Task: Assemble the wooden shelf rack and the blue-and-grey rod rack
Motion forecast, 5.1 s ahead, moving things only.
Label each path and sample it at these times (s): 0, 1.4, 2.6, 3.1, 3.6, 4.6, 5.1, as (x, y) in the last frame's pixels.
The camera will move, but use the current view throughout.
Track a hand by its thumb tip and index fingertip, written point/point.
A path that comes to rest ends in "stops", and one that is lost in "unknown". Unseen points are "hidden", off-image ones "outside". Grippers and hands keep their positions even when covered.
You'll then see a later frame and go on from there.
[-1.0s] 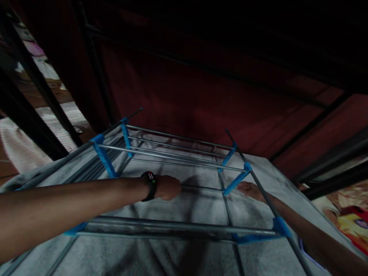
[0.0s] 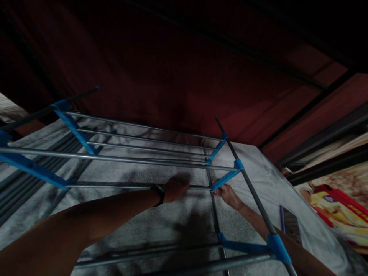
blue-and-grey rod rack: (155, 184) (156, 185) (141, 205) (141, 205) (141, 205) (162, 166) (156, 167)
left hand: (186, 192)/(186, 192) (187, 191)/(184, 195) outside unknown

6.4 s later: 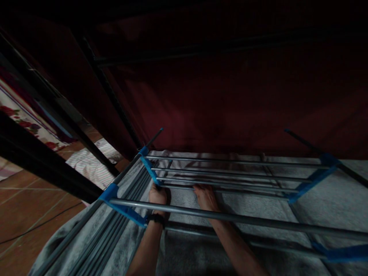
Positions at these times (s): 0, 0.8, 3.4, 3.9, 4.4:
right hand: (194, 192)/(190, 193) (197, 192)/(191, 192) (200, 190)/(193, 186) (202, 190)/(195, 188) (202, 191)/(196, 189)

